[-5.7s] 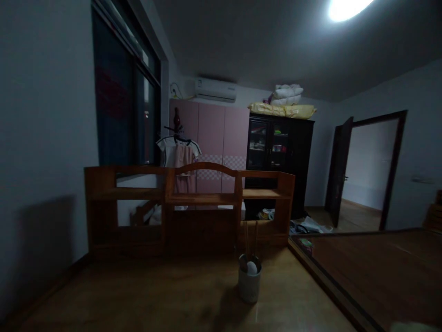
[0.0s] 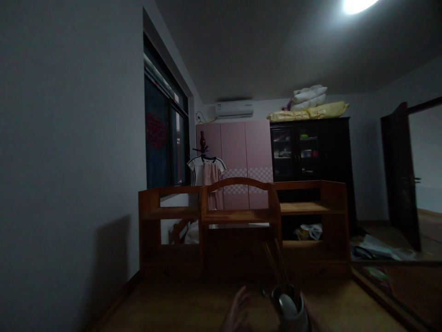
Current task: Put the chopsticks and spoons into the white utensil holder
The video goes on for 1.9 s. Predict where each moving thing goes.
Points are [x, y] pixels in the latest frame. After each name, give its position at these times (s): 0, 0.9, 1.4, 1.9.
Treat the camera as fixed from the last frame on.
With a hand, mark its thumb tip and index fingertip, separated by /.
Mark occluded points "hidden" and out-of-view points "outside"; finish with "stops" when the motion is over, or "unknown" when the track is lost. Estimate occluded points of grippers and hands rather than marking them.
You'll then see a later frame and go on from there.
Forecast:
white utensil holder: hidden hidden [249, 309] [245, 327]
oval metal spoon: hidden hidden [224, 306] [215, 304]

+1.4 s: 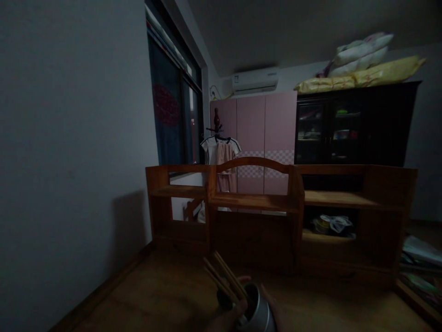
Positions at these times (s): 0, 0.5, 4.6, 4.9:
white utensil holder: [254, 310] [248, 324] [254, 320] [258, 310]
oval metal spoon: [224, 299] [217, 292] [163, 306] [163, 306]
bunch of wooden chopsticks: [225, 279] [220, 280] [149, 318] [149, 318]
left hand: [243, 303]/[245, 277] [236, 285]/[240, 283] [204, 261]/[196, 264] [242, 271]/[239, 282]

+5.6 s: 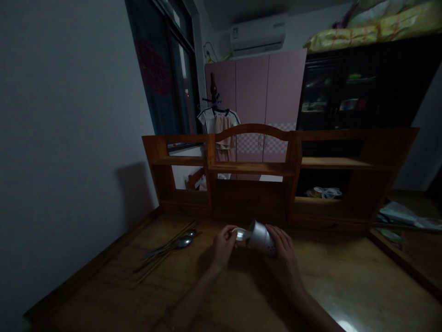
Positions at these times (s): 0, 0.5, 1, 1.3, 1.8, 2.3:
white utensil holder: [261, 238] [270, 236] [266, 238] [267, 239] [240, 242] [202, 223]
white ceramic spoon: [241, 234] [236, 229] [230, 226] [195, 227] hidden hidden
left hand: [239, 230]/[238, 230] [229, 227]/[230, 227] [228, 226]/[225, 222] [203, 218]/[202, 216] unknown
right hand: [269, 250]/[268, 228] [267, 245]/[279, 228] [264, 250]/[274, 230] [264, 249]/[275, 231] [237, 255]/[245, 233] [196, 233]/[207, 219]

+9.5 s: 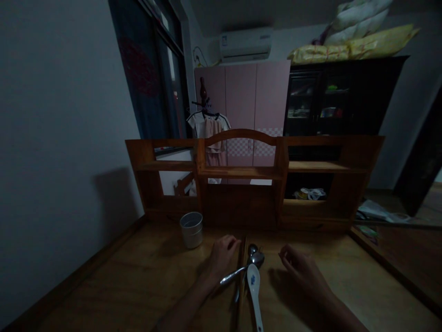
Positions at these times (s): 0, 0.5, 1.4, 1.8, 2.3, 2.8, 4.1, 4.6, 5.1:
white utensil holder: [192, 231] [192, 231] [192, 231] [192, 231] [191, 231] [196, 223] [295, 258] stops
oval metal spoon: [242, 269] [238, 284] [236, 255] [230, 265] [230, 265] [230, 265] [230, 265] [230, 265] [227, 262]
left hand: [238, 241]/[238, 247] [248, 265]/[245, 266] [235, 257]/[236, 256] [231, 236]/[229, 241] [198, 233]/[179, 216] [205, 228]/[191, 215] [234, 240]/[236, 235] [234, 244]/[234, 248] [232, 252]/[229, 249]
right hand: [283, 257]/[283, 262] [260, 273]/[259, 273] [262, 273]/[257, 275] [258, 271]/[254, 270] [260, 287]/[258, 287] [258, 295]/[252, 291] [303, 271]/[296, 242] [338, 237]/[344, 219] [256, 288]/[248, 278]

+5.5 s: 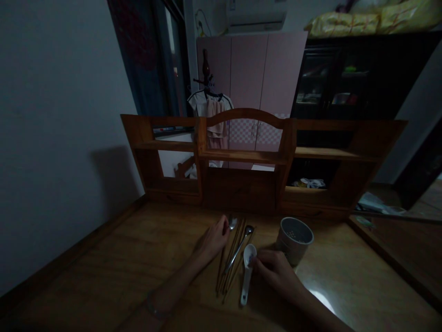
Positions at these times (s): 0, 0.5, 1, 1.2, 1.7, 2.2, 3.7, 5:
white ceramic spoon: [247, 270] [251, 269] [228, 244] [220, 247] [223, 254] [226, 253] [221, 262] [221, 262]
oval metal spoon: [229, 232] [214, 245] [212, 246] [211, 252] hidden hidden hidden [204, 239]
left hand: [228, 228]/[229, 228] [221, 224]/[219, 226] [216, 214]/[216, 220] [217, 215]/[216, 221] [229, 230]/[231, 224] [222, 237]/[233, 231] [235, 241]/[237, 238] [234, 242]/[231, 242]
right hand: [253, 260]/[258, 276] [254, 253]/[252, 237] [235, 231]/[231, 221] [226, 233]/[224, 222] [245, 243]/[241, 241] [250, 254]/[239, 246] [244, 259]/[238, 249] [248, 254]/[239, 253]

